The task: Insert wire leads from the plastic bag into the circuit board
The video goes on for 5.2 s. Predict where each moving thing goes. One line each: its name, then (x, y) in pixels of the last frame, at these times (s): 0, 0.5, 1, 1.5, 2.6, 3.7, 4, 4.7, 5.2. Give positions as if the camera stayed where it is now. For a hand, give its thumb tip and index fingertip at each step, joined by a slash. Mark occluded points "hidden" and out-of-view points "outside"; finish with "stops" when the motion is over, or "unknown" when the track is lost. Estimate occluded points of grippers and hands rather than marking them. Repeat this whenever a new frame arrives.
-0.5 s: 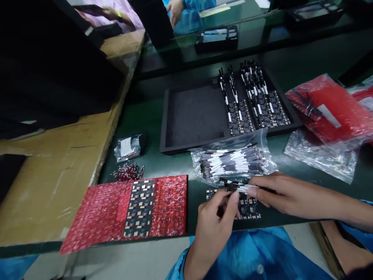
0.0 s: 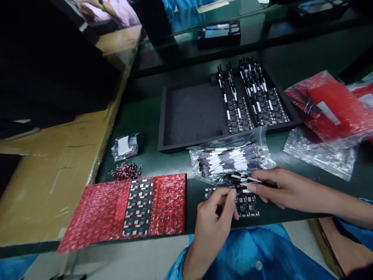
bunch of black wire leads with white labels: (247, 181) (260, 176) (258, 176) (258, 176) hidden (254, 178) (252, 182) stops
left hand: (235, 196)/(237, 200) (253, 218)/(249, 213) (254, 215)/(248, 208) (255, 212)/(249, 204) (252, 208)/(248, 188) (245, 216)/(242, 211) (245, 215)/(242, 209) (244, 214)/(242, 208) (245, 212)/(240, 206)
right hand: (247, 193)/(264, 198) (259, 185)/(271, 191) (257, 184)/(269, 190) (257, 184)/(266, 191) unknown

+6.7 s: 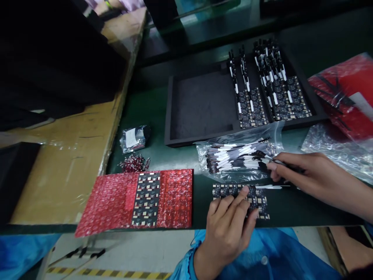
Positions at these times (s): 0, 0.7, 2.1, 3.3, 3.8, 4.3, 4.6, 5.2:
bunch of black wire leads with white labels: (277, 162) (260, 178) (252, 182) (252, 182) (252, 181) (275, 155) (256, 166) (245, 182)
left hand: (255, 213)/(251, 204) (246, 223)/(242, 216) (246, 211)/(242, 206) (250, 218)/(245, 208) (251, 212)/(244, 201) (248, 212)/(243, 204) (247, 216)/(244, 204) (233, 216)/(230, 209)
right hand: (268, 168)/(275, 178) (253, 187)/(266, 194) (247, 189)/(261, 195) (247, 192)/(260, 196) (248, 190)/(261, 197) (267, 160)/(273, 171) (248, 171)/(261, 183) (241, 190)/(253, 194)

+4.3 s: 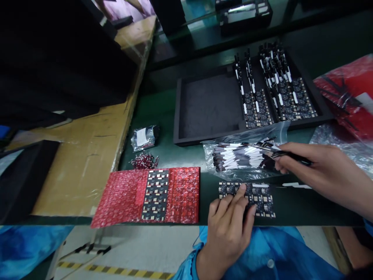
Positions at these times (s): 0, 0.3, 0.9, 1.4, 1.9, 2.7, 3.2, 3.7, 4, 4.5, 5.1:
bunch of black wire leads with white labels: (281, 153) (262, 164) (251, 180) (250, 180) (250, 181) (249, 181) (255, 170) (265, 154) (269, 149) (271, 154) (242, 180)
left hand: (254, 209)/(249, 202) (253, 213)/(250, 201) (240, 212)/(237, 206) (243, 211)/(241, 205) (242, 208)/(241, 200) (246, 205)/(242, 193) (243, 203)/(238, 185) (247, 212)/(244, 197) (247, 207)/(242, 192) (244, 204)/(240, 190) (231, 211)/(231, 204)
right hand: (273, 158)/(279, 169) (255, 168)/(267, 180) (247, 187)/(258, 192) (246, 188)/(256, 193) (246, 188)/(254, 193) (246, 188)/(256, 193) (247, 175)/(254, 184) (256, 160)/(264, 170) (259, 154)/(269, 169) (257, 166)/(269, 174) (238, 189)/(245, 195)

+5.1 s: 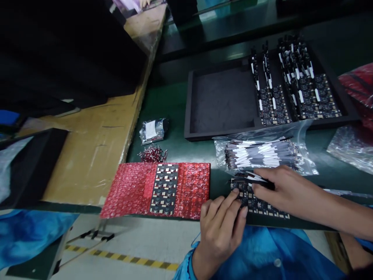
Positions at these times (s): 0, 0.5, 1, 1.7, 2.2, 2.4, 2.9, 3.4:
bunch of black wire leads with white labels: (256, 180) (254, 178) (254, 178) (260, 172) (312, 151) (316, 164) (292, 196) (283, 197)
left hand: (244, 210)/(243, 203) (246, 207)/(243, 198) (249, 207)/(245, 195) (248, 199)/(239, 182) (249, 205)/(248, 192) (252, 206)/(253, 192) (259, 205)/(256, 202) (262, 207)/(262, 203)
right hand: (252, 188)/(259, 195) (249, 187)/(255, 193) (248, 194)/(260, 192) (251, 181)/(264, 190) (293, 156)/(313, 174) (296, 172)/(318, 187) (278, 205)/(299, 213) (280, 208)/(295, 214)

